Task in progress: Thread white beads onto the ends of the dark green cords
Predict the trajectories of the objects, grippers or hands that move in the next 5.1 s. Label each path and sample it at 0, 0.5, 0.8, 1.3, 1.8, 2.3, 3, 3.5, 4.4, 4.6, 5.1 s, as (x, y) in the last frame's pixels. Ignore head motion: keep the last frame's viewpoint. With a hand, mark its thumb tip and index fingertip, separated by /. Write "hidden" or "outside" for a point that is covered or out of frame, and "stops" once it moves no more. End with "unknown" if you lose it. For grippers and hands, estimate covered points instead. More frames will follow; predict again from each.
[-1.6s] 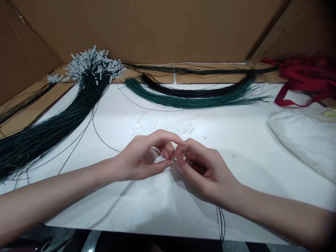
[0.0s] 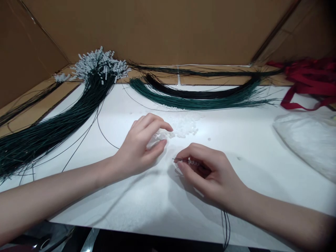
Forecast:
small white bead: hidden hidden (171, 140) (173, 146) (172, 159) (172, 160) (172, 160) (172, 159) (172, 159) (173, 160) (173, 162)
left hand: (164, 140)/(172, 132) (168, 139)/(170, 138) (168, 139)/(168, 141) (170, 146)/(172, 146) (173, 161)/(176, 147) (173, 163)/(176, 148) (173, 161)/(175, 148) (174, 159)/(175, 147) (173, 160)/(176, 152) (173, 159)/(176, 153) (174, 164)/(177, 153)
right hand: (181, 164)/(177, 167) (182, 160)/(180, 170) (181, 160)/(179, 169) (181, 160)/(178, 170) (181, 161)/(180, 170) (181, 161)/(178, 170) (180, 163)/(180, 172) stops

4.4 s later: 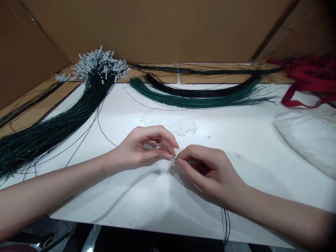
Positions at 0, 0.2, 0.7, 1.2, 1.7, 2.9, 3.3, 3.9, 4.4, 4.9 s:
small white bead: (172, 156) (172, 158) (172, 159) (173, 159) (173, 159) (175, 158) (176, 156) (176, 157) (176, 156) (177, 161)
right hand: (182, 162)/(180, 171) (182, 163)/(180, 170) (182, 163)/(178, 171) (181, 164)/(179, 171) (181, 163)/(178, 171) (181, 160)/(180, 162) (182, 159)/(180, 159) (182, 158)/(179, 158) (181, 160)/(179, 159) (180, 165)/(179, 167)

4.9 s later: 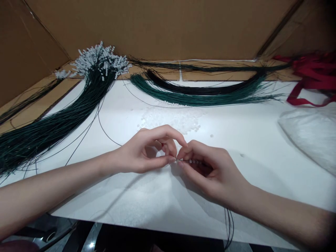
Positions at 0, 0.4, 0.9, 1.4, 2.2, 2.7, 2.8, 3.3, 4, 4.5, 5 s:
small white bead: (180, 160) (185, 161) (188, 160) hidden hidden hidden hidden hidden hidden hidden hidden
left hand: (174, 161)/(184, 146) (172, 162)/(186, 146) (172, 162)/(184, 148) (174, 160)/(183, 145) (176, 159)/(181, 143) (160, 135)/(167, 129) (159, 136)/(167, 131) (160, 137)/(169, 131) (162, 140)/(171, 133) (163, 139)/(168, 132) (161, 137)/(167, 134)
right hand: (183, 164)/(181, 166) (188, 168)/(183, 167) (189, 168)/(183, 167) (183, 163)/(181, 168) stops

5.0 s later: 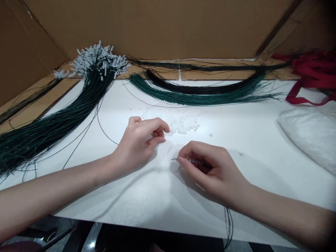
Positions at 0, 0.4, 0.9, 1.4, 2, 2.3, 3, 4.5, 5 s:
small white bead: (165, 138) (169, 143) (171, 153) (171, 156) (171, 158) (171, 158) (171, 159) (173, 162) (173, 160)
left hand: (160, 137)/(166, 134) (170, 142)/(173, 137) (172, 153)/(177, 142) (173, 158)/(186, 143) (173, 159)/(191, 143) (175, 160)/(191, 143) (174, 163)/(192, 145) (173, 165)/(192, 146) (172, 165)/(193, 146)

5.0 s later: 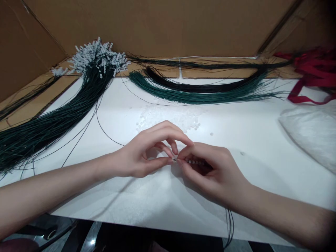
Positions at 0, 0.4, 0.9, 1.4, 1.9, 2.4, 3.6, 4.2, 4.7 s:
small white bead: (174, 160) (175, 158) (177, 158) (177, 156) (180, 160) (184, 162) hidden hidden hidden
small white bead: hidden hidden hidden hidden hidden hidden (165, 130) (169, 130) (176, 150)
left hand: (173, 165)/(194, 145) (172, 163)/(196, 141) (173, 163)/(194, 139) (178, 159)/(188, 138) (178, 161)/(189, 138) (177, 159)/(187, 139) (160, 131)/(166, 128) (165, 129)/(166, 131) (174, 144)/(175, 149)
right hand: (184, 163)/(182, 169) (185, 162)/(178, 162) (187, 163)/(179, 160) (187, 163)/(180, 160) (182, 165)/(181, 164) (182, 166)/(188, 167) (183, 162)/(183, 168) (183, 163)/(183, 170) (185, 156)/(183, 163)

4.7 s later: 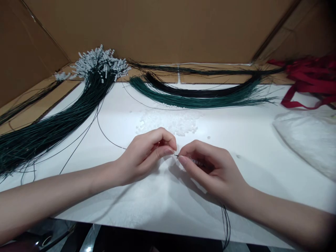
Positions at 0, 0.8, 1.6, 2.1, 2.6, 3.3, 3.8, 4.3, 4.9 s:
small white bead: (175, 153) (175, 153) (177, 154) (177, 155) (179, 153) (177, 155) (178, 156) (178, 153) (181, 157)
left hand: (172, 147)/(173, 151) (175, 149)/(176, 153) (178, 150)/(177, 154) (179, 151)/(176, 156) (180, 154)/(176, 158) (179, 156)/(176, 160) (179, 159)/(175, 162) (178, 151)/(174, 159) (178, 158)/(175, 163)

